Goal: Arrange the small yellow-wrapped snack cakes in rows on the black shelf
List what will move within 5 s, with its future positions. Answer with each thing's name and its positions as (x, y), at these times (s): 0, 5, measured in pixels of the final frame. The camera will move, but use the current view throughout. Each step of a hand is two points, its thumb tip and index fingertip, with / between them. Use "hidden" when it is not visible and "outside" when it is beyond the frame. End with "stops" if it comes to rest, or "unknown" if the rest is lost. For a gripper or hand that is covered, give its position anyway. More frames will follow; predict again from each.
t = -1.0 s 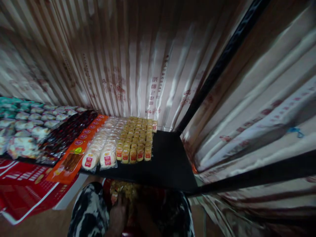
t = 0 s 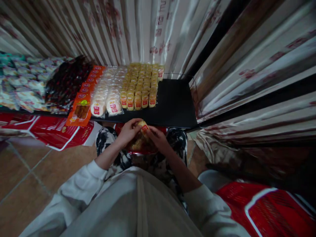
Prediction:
small yellow-wrapped snack cake: (143, 126) (162, 75)
right hand: (147, 130)/(143, 127) (138, 143)/(135, 140)

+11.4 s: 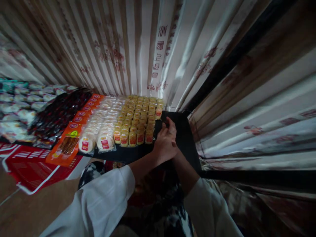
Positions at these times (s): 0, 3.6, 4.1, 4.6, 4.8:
small yellow-wrapped snack cake: hidden (135, 181) (143, 165) (154, 160) (158, 158)
left hand: (173, 144)/(177, 140) (133, 187)/(126, 184) (137, 172)/(136, 165) (150, 161)/(149, 153) (157, 158)/(159, 151)

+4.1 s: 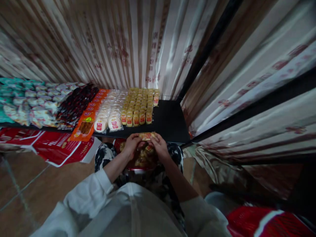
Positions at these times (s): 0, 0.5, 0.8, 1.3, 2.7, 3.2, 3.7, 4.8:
small yellow-wrapped snack cake: (146, 136) (156, 132) (160, 130) (166, 111) hidden (157, 100) (156, 103) (156, 103)
left hand: (142, 139)/(141, 135) (151, 129)/(150, 125) (156, 127)/(157, 123) (162, 115)/(164, 110) unknown
right hand: (150, 136)/(150, 134) (159, 134)/(158, 130) (161, 133)/(161, 127) (165, 117)/(166, 114) unknown

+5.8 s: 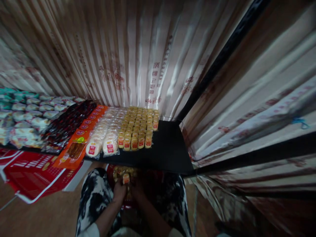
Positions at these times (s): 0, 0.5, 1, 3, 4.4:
small yellow-wrapped snack cake: (126, 178) (136, 174) (151, 157) (156, 127) (155, 127)
left hand: (126, 184)/(125, 177) (135, 180)/(133, 170) (151, 164)/(150, 155) (161, 134)/(159, 130) (159, 134)/(158, 131)
right hand: (127, 181)/(126, 180) (140, 180)/(138, 174) (154, 162)/(154, 156) (159, 129)/(157, 126) (166, 123)/(161, 122)

